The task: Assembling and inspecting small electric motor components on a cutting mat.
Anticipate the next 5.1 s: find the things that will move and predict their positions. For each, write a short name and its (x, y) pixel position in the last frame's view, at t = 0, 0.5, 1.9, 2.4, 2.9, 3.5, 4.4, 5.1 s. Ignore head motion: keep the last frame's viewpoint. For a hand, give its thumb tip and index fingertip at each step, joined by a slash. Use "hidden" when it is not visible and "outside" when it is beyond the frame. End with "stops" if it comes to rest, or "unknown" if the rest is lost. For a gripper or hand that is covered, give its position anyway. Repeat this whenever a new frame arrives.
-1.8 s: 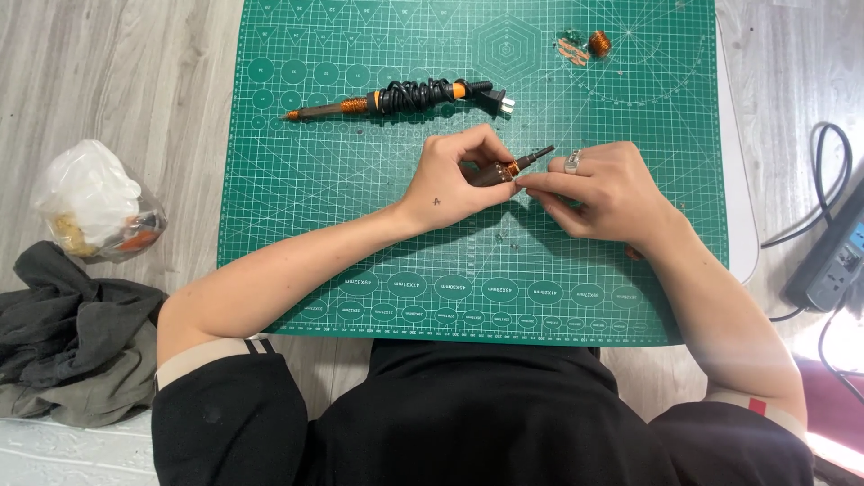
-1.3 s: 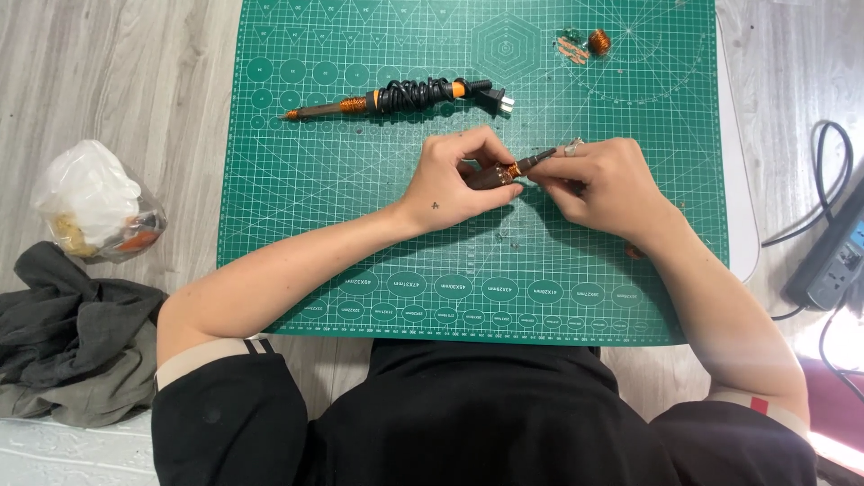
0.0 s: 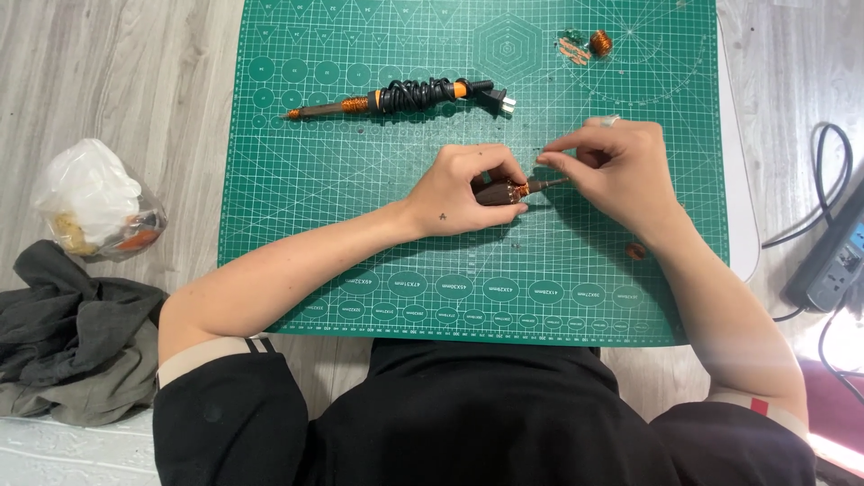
dark-handled screwdriver with orange collar: (518, 192) (518, 190) (506, 166) (508, 171) (511, 179) (495, 147) (520, 218) (519, 210)
left hand: (520, 202)/(523, 185) (519, 203)/(521, 177) (510, 177)/(511, 156) (513, 180)/(510, 160) (512, 185)/(514, 170) (505, 160)/(500, 139) (518, 240)/(531, 176) (521, 227)/(524, 203)
right hand: (545, 155)/(550, 153) (547, 151)/(549, 151) (541, 169)/(531, 174) (557, 154)/(540, 160) (567, 149)/(550, 150) (554, 185)/(536, 192) (551, 160)/(535, 160) (548, 152)/(546, 160)

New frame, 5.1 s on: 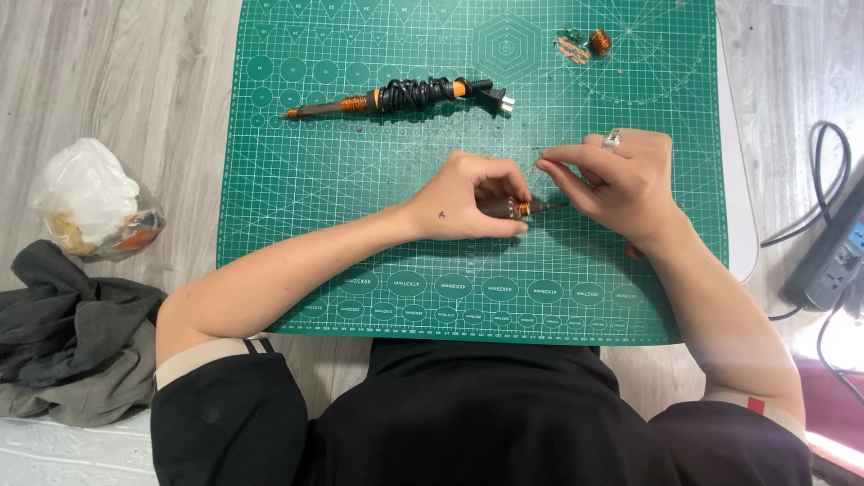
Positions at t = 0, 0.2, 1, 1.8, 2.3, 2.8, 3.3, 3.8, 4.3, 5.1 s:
dark-handled screwdriver with orange collar: (520, 209) (513, 185) (514, 177) (519, 199) (515, 192) (503, 160) (517, 205) (518, 203) (515, 194) (519, 217)
left hand: (521, 227)/(524, 202) (519, 197)/(519, 176) (520, 190)/(518, 166) (522, 215)/(524, 189) (521, 203)/(525, 179) (510, 172)/(505, 151) (522, 219)/(523, 198) (519, 219)/(521, 178) (520, 206)/(520, 185) (522, 225)/(521, 217)
right hand: (549, 151)/(546, 159) (552, 153)/(547, 160) (551, 168)/(553, 180) (541, 157)/(543, 160) (542, 161)/(547, 165) (542, 167)/(530, 176) (544, 167)/(536, 166) (541, 160)/(543, 167) (538, 166)/(542, 170) (542, 178)/(536, 175)

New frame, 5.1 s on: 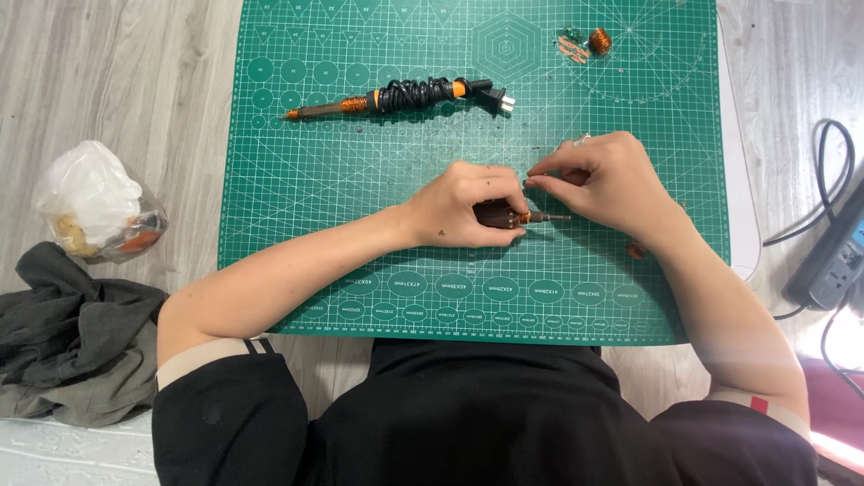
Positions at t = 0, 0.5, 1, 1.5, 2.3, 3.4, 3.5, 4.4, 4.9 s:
dark-handled screwdriver with orange collar: (518, 217) (520, 212) (519, 207) (501, 155) (518, 207) (503, 160) (504, 160) (517, 218) (509, 166)
left hand: (522, 224)/(520, 217) (520, 229)/(524, 172) (523, 217)/(523, 198) (508, 171)/(501, 147) (521, 226)/(522, 179) (508, 173)/(503, 154) (511, 173)/(503, 153) (522, 229)/(519, 211) (516, 179)/(511, 158)
right hand: (542, 178)/(536, 175) (542, 164)/(546, 168) (540, 175)/(543, 177) (541, 159)/(533, 170) (548, 157)/(543, 154) (549, 169)/(527, 179) (562, 164)/(537, 174) (549, 180)/(534, 174) (541, 179)/(528, 120)

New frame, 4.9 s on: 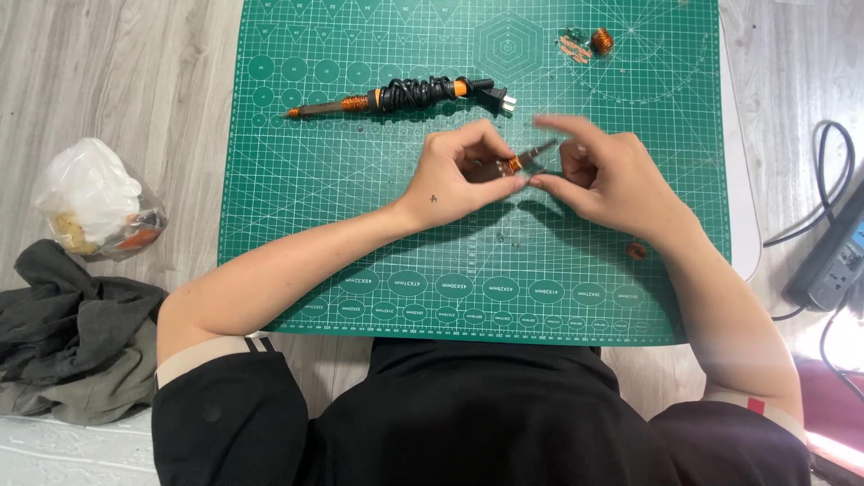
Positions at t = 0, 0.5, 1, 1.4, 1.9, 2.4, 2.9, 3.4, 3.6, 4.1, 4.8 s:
dark-handled screwdriver with orange collar: (510, 166) (495, 144) (508, 167) (520, 206) (518, 189) (506, 161) (517, 197) (518, 208) (518, 193) (513, 179) (520, 212)
left hand: (518, 178)/(512, 158) (508, 157)/(493, 138) (519, 182)/(510, 158) (525, 225)/(530, 183) (524, 201)/(522, 177) (516, 174)/(508, 152) (525, 213)/(523, 188) (525, 227)/(526, 197) (525, 203)/(522, 182) (520, 189)/(515, 167) (523, 231)/(526, 198)
right hand: (542, 179)/(530, 119) (552, 154)/(539, 149) (555, 168)/(535, 175) (546, 166)/(546, 166) (541, 167)/(546, 174) (556, 163)/(537, 177) (546, 170)/(536, 166) (542, 170)/(544, 177) (544, 170)/(546, 177) (552, 176)/(546, 184) (538, 178)/(543, 180)

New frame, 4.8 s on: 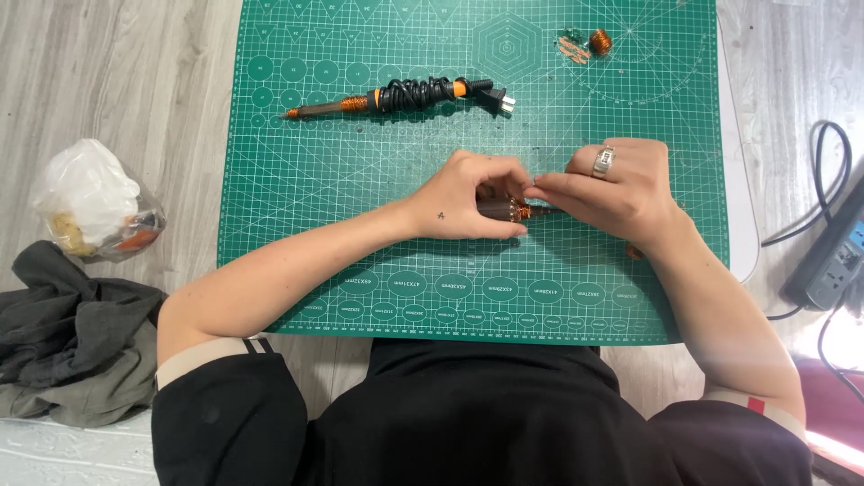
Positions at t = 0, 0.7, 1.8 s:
dark-handled screwdriver with orange collar: (520, 212) (508, 167) (517, 192)
left hand: (523, 231)/(526, 198) (516, 188)/(510, 159) (520, 202)/(522, 183)

